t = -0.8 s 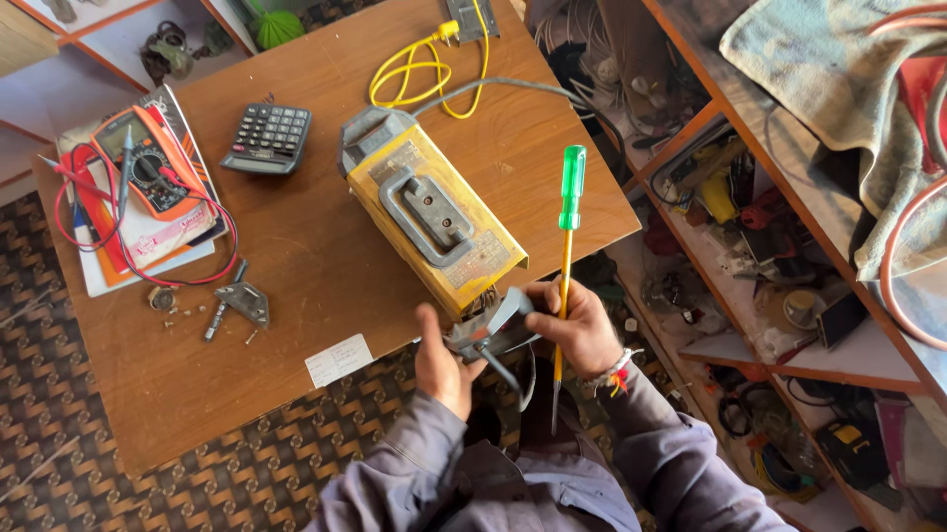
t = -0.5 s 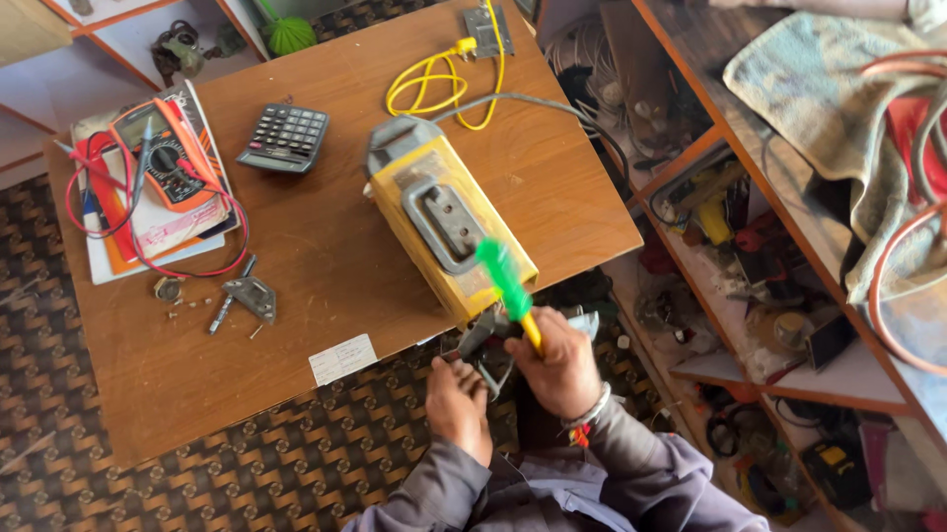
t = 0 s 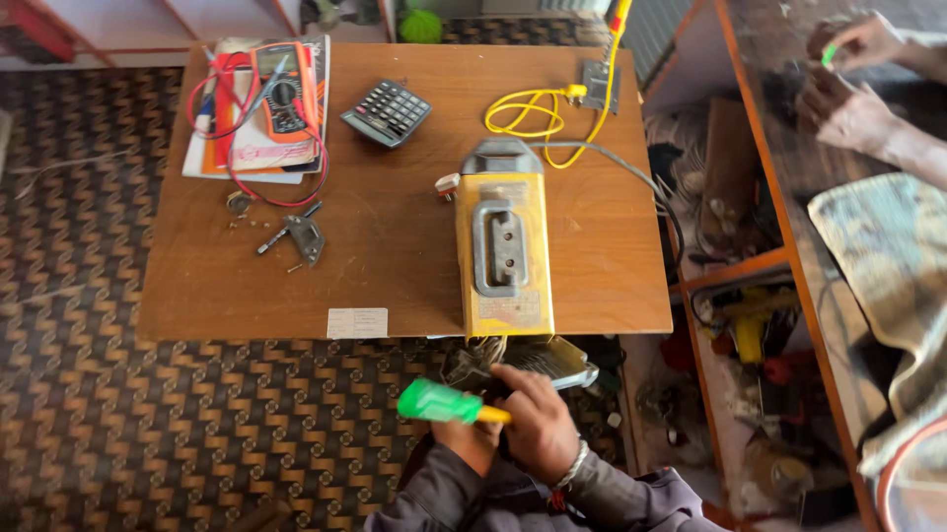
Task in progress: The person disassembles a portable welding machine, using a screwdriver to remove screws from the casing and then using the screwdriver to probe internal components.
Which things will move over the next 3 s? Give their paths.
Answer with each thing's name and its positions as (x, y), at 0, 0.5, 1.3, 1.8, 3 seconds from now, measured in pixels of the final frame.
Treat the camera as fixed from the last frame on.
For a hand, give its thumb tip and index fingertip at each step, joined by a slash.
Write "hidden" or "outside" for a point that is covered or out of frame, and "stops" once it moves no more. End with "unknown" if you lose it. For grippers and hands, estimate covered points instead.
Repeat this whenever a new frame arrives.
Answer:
green-handled screwdriver with yellow shaft: (482, 414) (497, 405) (547, 307) (575, 291) (570, 291)
yellow portable welding machine: (503, 244) (503, 244) (505, 231) (488, 199) (518, 195)
grey plastic end panel of the welder: (536, 364) (530, 359) (507, 331) (522, 310) (544, 319)
left hand: (464, 381)/(474, 382) (486, 392)/(479, 384) (269, 317)/(287, 299) (226, 242)/(231, 236) (523, 211)/(488, 200)
right hand: (504, 411)/(507, 401) (517, 397)/(521, 391) (521, 342)/(548, 348) (534, 323)/(559, 337) (534, 336)/(537, 323)

